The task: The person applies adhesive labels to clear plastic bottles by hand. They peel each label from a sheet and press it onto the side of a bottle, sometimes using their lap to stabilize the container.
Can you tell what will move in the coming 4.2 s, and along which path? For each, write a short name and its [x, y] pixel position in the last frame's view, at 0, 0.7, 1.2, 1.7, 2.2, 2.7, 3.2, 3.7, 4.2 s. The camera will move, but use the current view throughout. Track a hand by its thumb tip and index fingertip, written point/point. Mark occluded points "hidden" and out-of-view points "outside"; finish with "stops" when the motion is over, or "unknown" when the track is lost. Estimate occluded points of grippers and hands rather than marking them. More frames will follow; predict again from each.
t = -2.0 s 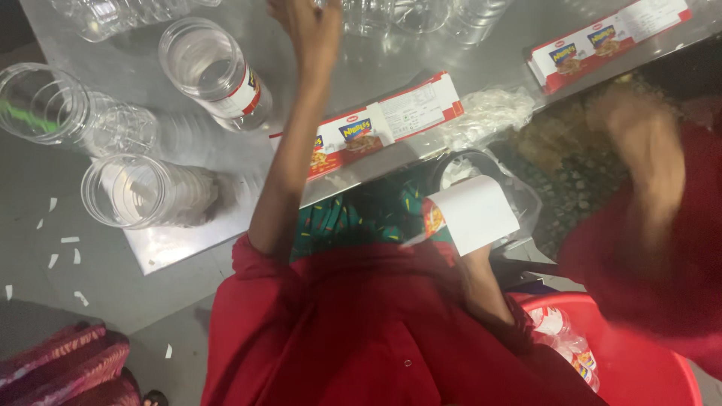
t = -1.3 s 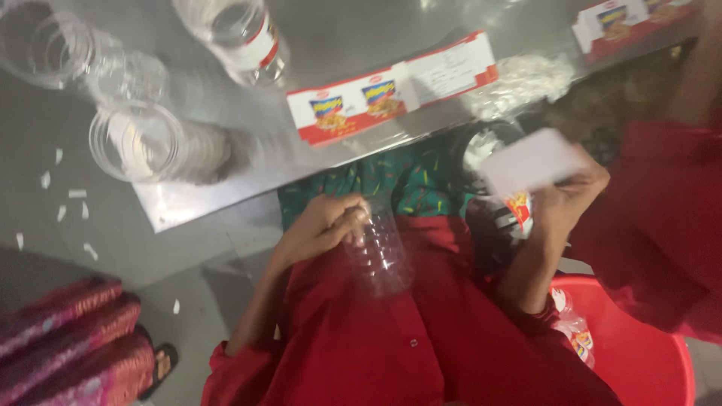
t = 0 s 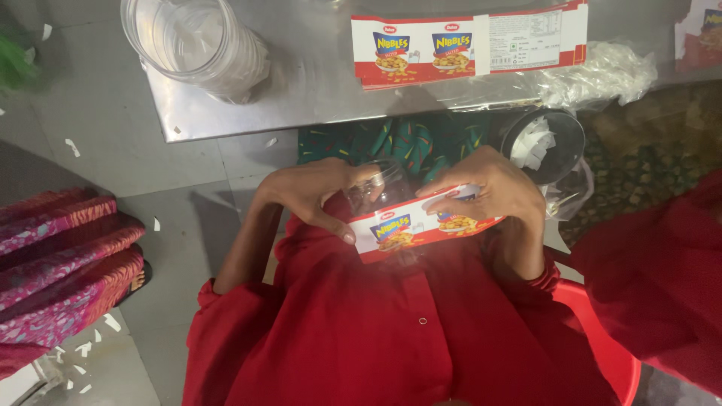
clear plastic jar: [386, 209] [387, 212] [430, 151] [461, 124] [465, 143] [480, 161] outside outside outside
red and white Nibbles label: [424, 223] [417, 212] [408, 144] [436, 129] [445, 142] [480, 180] [462, 62] outside outside
left hand: [351, 245]/[373, 196] [355, 224]/[381, 189] [360, 161]/[374, 119] [397, 150]/[397, 104] [411, 161]/[416, 124] [485, 203]/[496, 165] outside [407, 94]/[357, 16] [420, 88]/[396, 30]
right hand: [433, 211]/[426, 195] [420, 198]/[416, 184] [427, 190]/[446, 152] [436, 201]/[455, 182] [471, 173]/[474, 170] [513, 119]/[571, 83] [436, 102]/[451, 50] [455, 81]/[460, 67] [462, 56]/[465, 43]

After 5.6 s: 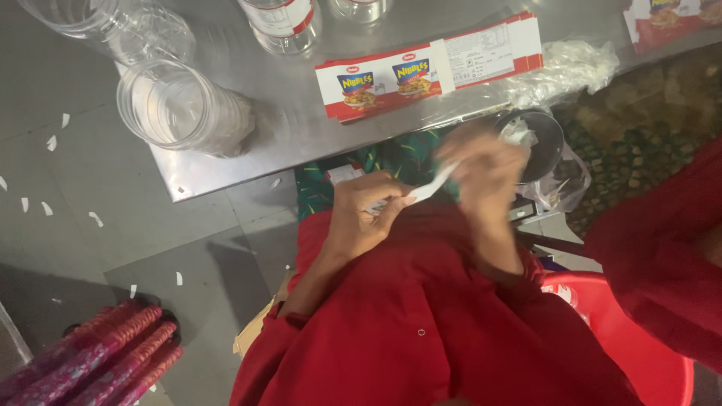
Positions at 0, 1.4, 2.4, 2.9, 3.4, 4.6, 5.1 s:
clear plastic jar: hidden hidden hidden outside [414, 220] [392, 232] [395, 208]
red and white Nibbles label: [389, 197] [398, 222] [522, 163] [530, 164] [516, 155] [423, 222] [383, 197]
right hand: [491, 167]/[460, 161] [502, 147]/[490, 160] [543, 161]/[529, 150] [559, 152]/[546, 149] [533, 148]/[529, 150] [422, 211]/[420, 198] [426, 219]/[418, 169]

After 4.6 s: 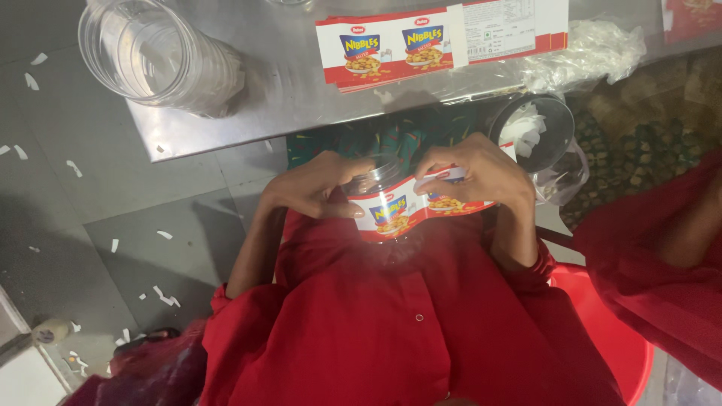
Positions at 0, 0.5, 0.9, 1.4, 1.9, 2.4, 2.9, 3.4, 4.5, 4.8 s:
clear plastic jar with Nibbles label: outside outside outside outside outside [608, 298] hidden hidden hidden hidden
clear plastic jar: outside outside outside outside [529, 161] [666, 339] hidden hidden hidden hidden
clear plastic jar: [387, 212] [393, 186] [429, 106] [413, 177] [401, 168] [431, 166] [554, 228] hidden hidden hidden
red and white Nibbles label: [420, 203] [381, 173] [417, 112] [430, 184] [410, 169] [435, 168] [561, 237] hidden hidden hidden
red and white Nibbles label: [446, 41] [446, 41] [446, 41] [446, 41] [446, 41] [446, 41] [446, 41] [446, 41] outside [289, 46]
left hand: [360, 218]/[357, 188] [342, 181]/[350, 141] [375, 136]/[381, 97] [416, 196]/[410, 157] [398, 187]/[389, 154] [416, 181]/[411, 150] [517, 256]/[545, 231] [511, 291]/[536, 284] [333, 77]/[306, 2] [295, 95]/[303, 76]
right hand: [421, 192]/[420, 178] [424, 201]/[422, 146] [425, 190]/[446, 170] [433, 104]/[490, 57] outside [636, 364]/[662, 350] [457, 262]/[468, 254] [451, 206]/[457, 194] [406, 30]/[409, 24] [315, 89]/[316, 79]

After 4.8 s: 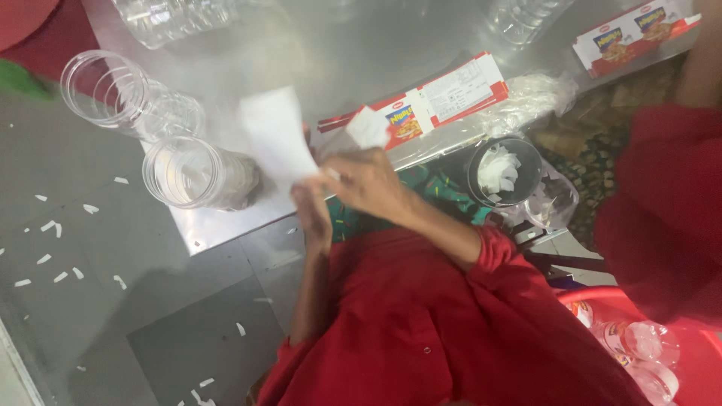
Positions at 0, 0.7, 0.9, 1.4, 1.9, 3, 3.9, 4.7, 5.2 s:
clear plastic jar: hidden hidden hidden hidden hidden hidden [348, 37] [394, 257] [388, 266]
red and white Nibbles label: [299, 147] [394, 212] [379, 216] [344, 198] [390, 239] [394, 244] [498, 206] [490, 199] [418, 261]
left hand: [308, 182]/[312, 166] [382, 216]/[377, 214] [380, 218]/[378, 213] [309, 210]/[301, 201] [382, 224]/[378, 219] [401, 232]/[397, 224] [427, 61]/[401, 18] [374, 220]/[376, 231] [368, 283]/[372, 241]
right hand: [325, 177]/[324, 169] [397, 198]/[400, 187] [377, 214]/[379, 203] [394, 231]/[396, 215] [411, 196]/[423, 183] [542, 162]/[528, 169] [512, 177]/[516, 167] [506, 197]/[513, 183] [426, 250]/[414, 233]

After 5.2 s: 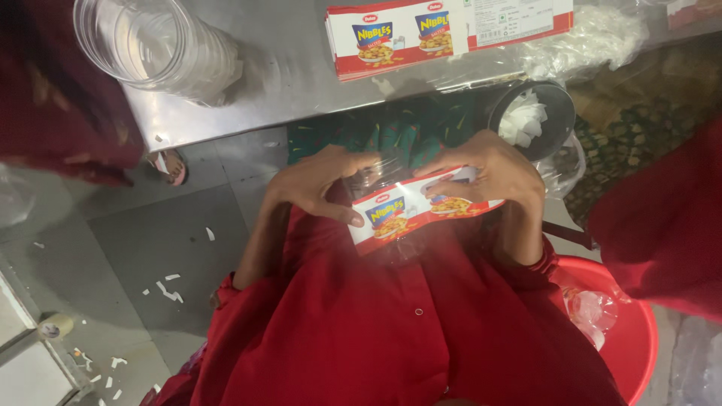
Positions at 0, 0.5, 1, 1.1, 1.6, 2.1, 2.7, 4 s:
clear plastic jar: [387, 209] [381, 209] [440, 74] [451, 97] [451, 112] [409, 51] outside outside
red and white Nibbles label: [420, 206] [388, 209] [426, 87] [436, 102] [444, 111] [416, 51] outside outside
red and white Nibbles label: [451, 28] [451, 28] [451, 28] [451, 28] [451, 28] [451, 28] outside [319, 76]
left hand: [361, 224]/[373, 178] [351, 216]/[358, 185] [382, 121]/[378, 71] [390, 123]/[390, 79] [397, 129]/[400, 88] [396, 98]/[382, 64] [298, 29]/outside [260, 81]/[252, 79]
right hand: [432, 197]/[422, 175] [415, 200]/[403, 171] [434, 164]/[453, 149] [431, 173]/[449, 154] [450, 146]/[454, 142] [474, 79]/[512, 41] [411, 56]/[408, 28] [391, 96]/[416, 47]

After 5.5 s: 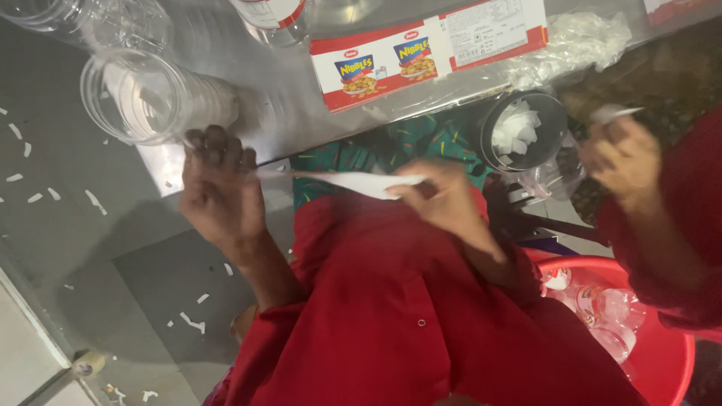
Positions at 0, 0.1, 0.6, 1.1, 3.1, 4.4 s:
red and white Nibbles label: [327, 178] [335, 223] [386, 207] [393, 212] [538, 131] [391, 222]
left hand: [209, 156]/[216, 145] [251, 168]/[270, 179] [399, 184]/[390, 177] [401, 197]/[392, 195] unknown
right hand: [390, 189]/[394, 175] [419, 176]/[425, 159] [421, 168]/[430, 158] [517, 137]/[491, 148] [553, 129]/[538, 122] [398, 214]/[386, 198]

